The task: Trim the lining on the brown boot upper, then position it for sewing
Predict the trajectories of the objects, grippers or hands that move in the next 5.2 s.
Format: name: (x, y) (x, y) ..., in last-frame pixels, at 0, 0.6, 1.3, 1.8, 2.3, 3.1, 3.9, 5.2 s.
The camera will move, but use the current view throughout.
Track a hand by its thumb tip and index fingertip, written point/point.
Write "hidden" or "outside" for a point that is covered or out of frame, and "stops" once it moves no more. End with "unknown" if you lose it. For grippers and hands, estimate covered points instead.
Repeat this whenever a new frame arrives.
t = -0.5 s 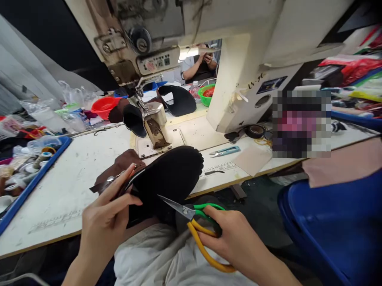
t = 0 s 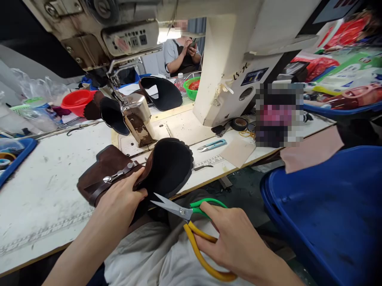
brown boot upper with black lining and buckle: (140, 173) (139, 176) (142, 171) (142, 170) (132, 177) (136, 171) stops
scissors with green and yellow handles: (187, 215) (172, 214) (163, 200) (153, 195) (156, 191) (167, 184) (166, 189) (156, 201)
left hand: (137, 196)/(146, 195) (138, 190)/(142, 193) (133, 181)/(133, 181) (133, 177)/(135, 176) (118, 209)/(119, 207) (122, 190)/(126, 189) (122, 188)/(127, 183) (123, 192)/(128, 189)
right hand: (195, 228)/(200, 221) (177, 230)/(187, 224) (174, 212)/(182, 209) (161, 206)/(170, 201) (164, 200)/(176, 195) (179, 186)/(186, 178) (177, 189)/(182, 183) (167, 210)/(169, 201)

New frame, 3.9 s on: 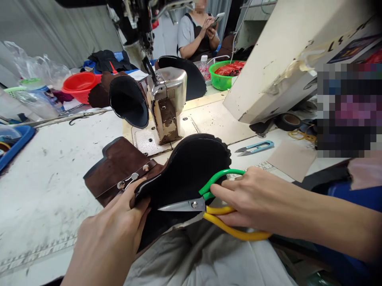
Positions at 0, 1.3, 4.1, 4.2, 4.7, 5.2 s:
brown boot upper with black lining and buckle: (158, 183) (163, 182) hidden hidden hidden (103, 235)
scissors with green and yellow handles: (202, 206) (189, 222) (251, 200) (243, 195) (244, 201) (224, 209)
left hand: (144, 203)/(147, 193) (147, 212)/(151, 204) unknown
right hand: (217, 207)/(227, 201) (205, 237)/(207, 224) (264, 208)/(279, 197) (258, 203)/(272, 190) (255, 200)/(264, 194) (241, 217)/(249, 203)

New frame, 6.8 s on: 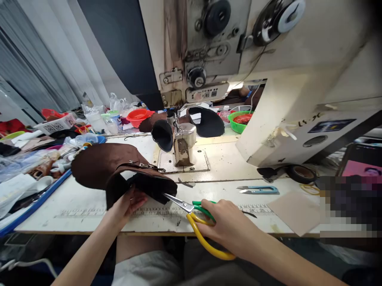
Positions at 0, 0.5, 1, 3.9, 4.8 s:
brown boot upper with black lining and buckle: (135, 170) (141, 164) (133, 179) (212, 234) (205, 230)
scissors with green and yellow handles: (190, 209) (187, 214) (170, 230) (250, 203) (255, 223)
right hand: (199, 220)/(208, 222) (195, 226)/(205, 235) (181, 251)/(180, 237) (257, 225)/(270, 222) (272, 237)/(286, 224)

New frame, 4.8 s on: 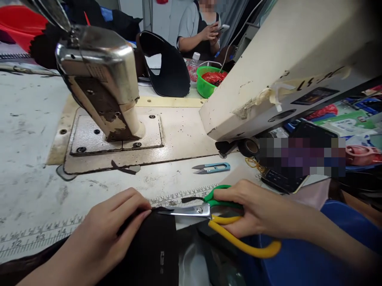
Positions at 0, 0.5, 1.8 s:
brown boot upper with black lining and buckle: (140, 254) (136, 256) outside
scissors with green and yellow handles: (207, 211) (202, 204) (172, 209)
left hand: (149, 211)/(150, 212) (151, 207)/(149, 206) (145, 202)/(143, 207)
right hand: (220, 224)/(239, 213) (216, 214)/(234, 201) (188, 222)/(198, 213)

